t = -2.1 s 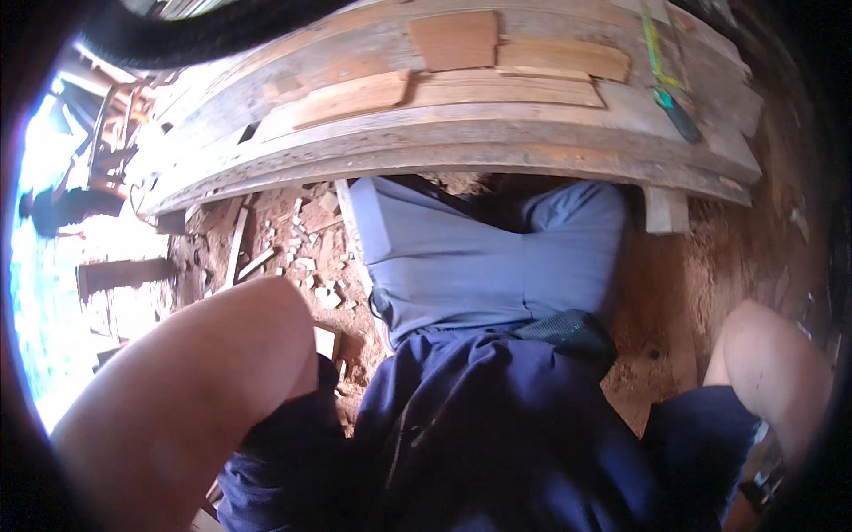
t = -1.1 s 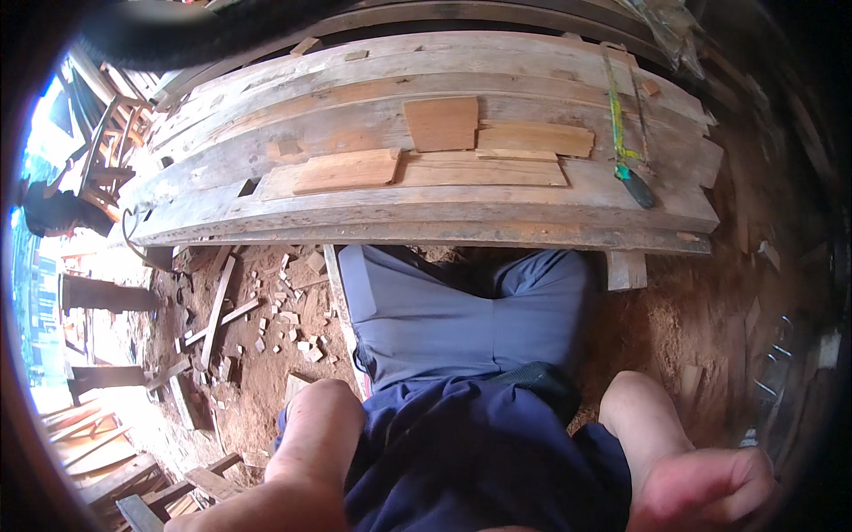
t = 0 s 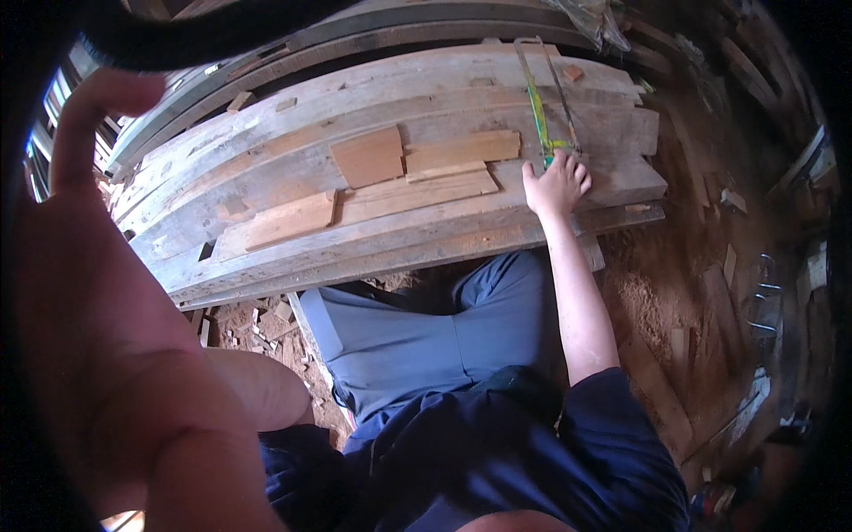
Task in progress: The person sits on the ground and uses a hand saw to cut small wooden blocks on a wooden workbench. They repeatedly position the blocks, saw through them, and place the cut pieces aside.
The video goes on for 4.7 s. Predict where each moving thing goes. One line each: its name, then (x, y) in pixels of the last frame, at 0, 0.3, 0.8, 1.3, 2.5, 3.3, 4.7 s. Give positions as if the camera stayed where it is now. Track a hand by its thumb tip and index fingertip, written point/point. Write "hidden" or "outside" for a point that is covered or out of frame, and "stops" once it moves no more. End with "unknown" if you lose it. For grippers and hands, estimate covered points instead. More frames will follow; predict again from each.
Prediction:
yellow-green hacksaw: (546, 116) (543, 117) (545, 125) (546, 128) (547, 145) (550, 143) (547, 132)
short wide reddish wooden block: (369, 157) (369, 157) (369, 157) (369, 157) (417, 228) (424, 220) (438, 200)
left hand: (67, 338)/(53, 271) (144, 454)/(122, 404) (259, 297)/(273, 241) (387, 171)/(370, 134) (419, 249)/(412, 230) (433, 216)/(406, 190) (447, 204)/(433, 176)
right hand: (529, 166)/(558, 154) (530, 168)/(556, 155) (533, 170)/(558, 157) (535, 174)/(560, 160) (535, 182)/(559, 167) (538, 179)/(563, 163) (544, 186)/(563, 168)

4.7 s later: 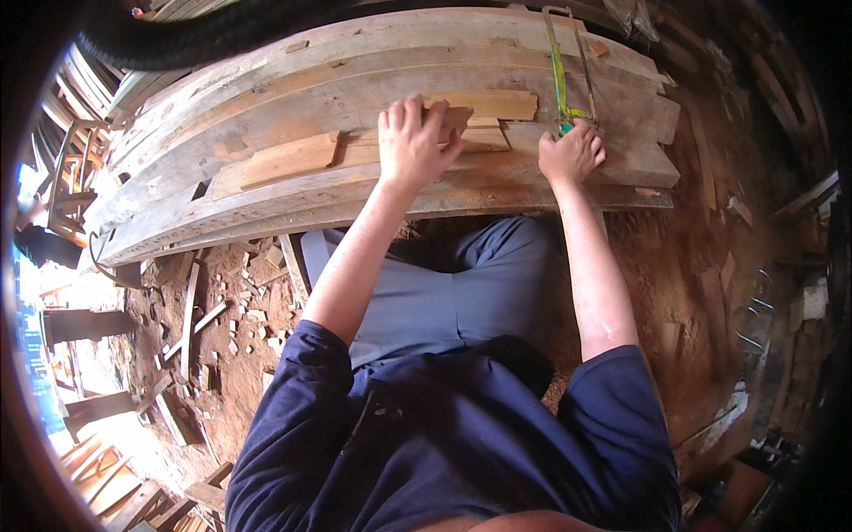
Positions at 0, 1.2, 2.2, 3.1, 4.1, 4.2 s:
yellow-green hacksaw: (564, 82) (571, 87) (503, 100) (502, 106) (517, 118) (507, 108)
left hand: (451, 132)/(439, 101) (450, 134)/(441, 119) (451, 131)/(447, 118) (452, 133)/(440, 121) stops
right hand: (555, 134)/(577, 120) (569, 130)/(588, 129) (496, 161)/(507, 173) (483, 164)/(504, 184) (498, 178)/(515, 198) (489, 162)/(505, 181)

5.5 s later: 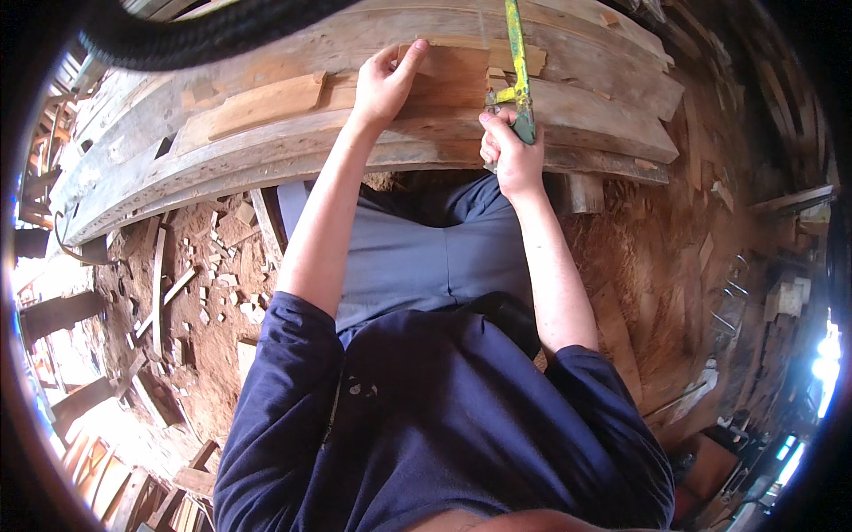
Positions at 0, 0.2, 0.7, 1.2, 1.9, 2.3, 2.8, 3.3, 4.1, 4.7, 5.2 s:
yellow-green hacksaw: (511, 56) (513, 63) (519, 70) (523, 103) (529, 62) (522, 126) (574, 72) (524, 106) (526, 73) (528, 125) (572, 86)
short wide reddish wooden block: (446, 76) (455, 79) (461, 87) (464, 88) stops
left hand: (430, 48)/(414, 51) (448, 36)/(433, 17) (479, 35)/(459, 54) (479, 32)/(460, 53) (484, 38)/(464, 60) (479, 29)/(462, 50) (485, 37)/(467, 57) (481, 32)/(463, 54) (488, 39)/(467, 56) stops
right hand: (485, 115)/(497, 134) (484, 121)/(498, 141) (488, 121)/(506, 145) (505, 174)/(521, 197) (494, 117)/(512, 138) (504, 216)/(521, 236) (536, 133)/(552, 158) (500, 187)/(517, 206) (504, 134)/(522, 154) (509, 222)/(525, 235) (537, 159)/(554, 183)

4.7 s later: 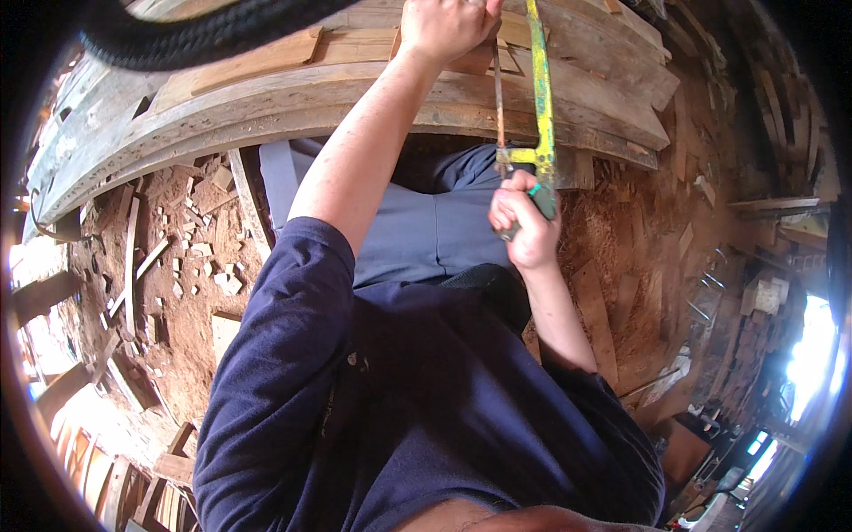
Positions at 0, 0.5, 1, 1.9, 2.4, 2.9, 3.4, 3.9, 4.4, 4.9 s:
yellow-green hacksaw: (532, 93) (584, 58) (544, 63) (576, 57) (516, 67) (527, 68) (528, 71) (514, 68) (506, 74) (532, 66)
left hand: (494, 1)/(470, 19) (497, 6)/(472, 20) (494, 4)/(473, 18) (494, 6)/(473, 21) (486, 1)/(468, 14) outside/(450, 16) stops
right hand: (506, 188)/(522, 203) (542, 125)/(558, 151) (514, 140)/(526, 156) (524, 115)/(534, 135) (477, 127)/(487, 144) (494, 136)/(512, 156) (494, 147)/(511, 167) (474, 150)/(490, 171) (457, 158)/(476, 179) (518, 152)/(527, 176)

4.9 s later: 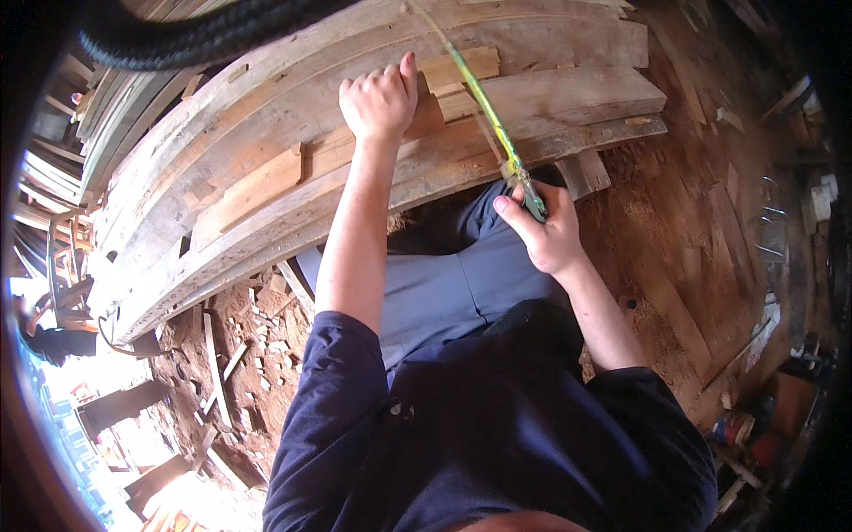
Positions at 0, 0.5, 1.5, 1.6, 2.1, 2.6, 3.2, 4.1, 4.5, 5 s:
yellow-green hacksaw: (479, 106) (508, 23) (505, 61) (505, 63) (508, 69) (505, 64) (504, 56) stops
short wide reddish wooden block: (421, 114) (420, 130) (419, 161) (416, 158) (379, 127) (349, 100) (326, 111) (310, 129) stops
left hand: (409, 59)/(394, 88) (440, 130)/(411, 125) (451, 194)/(417, 128) (446, 188)/(406, 118) (420, 148)/(355, 90) (378, 105)/(338, 70) (362, 117)/(343, 76) (380, 108)/(365, 81) (377, 102)/(369, 84) (382, 101)/(377, 95)
right hand: (501, 195)/(520, 213) (487, 74)/(527, 81) (489, 84)/(524, 84) stops

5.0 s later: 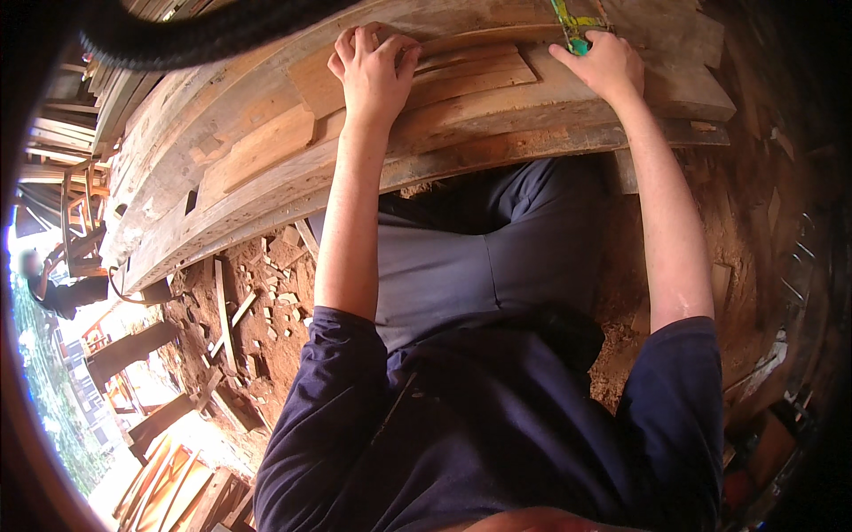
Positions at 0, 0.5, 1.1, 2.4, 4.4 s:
yellow-green hacksaw: (567, 13) (566, 13) (569, 16) (565, 8) outside
long pale wooden slat: (482, 35) (483, 33) (486, 41) (454, 28) (424, 17)
left hand: (416, 53)/(412, 45) (422, 59)/(411, 51) (424, 64)/(418, 56) (389, 31)/(370, 24) unknown

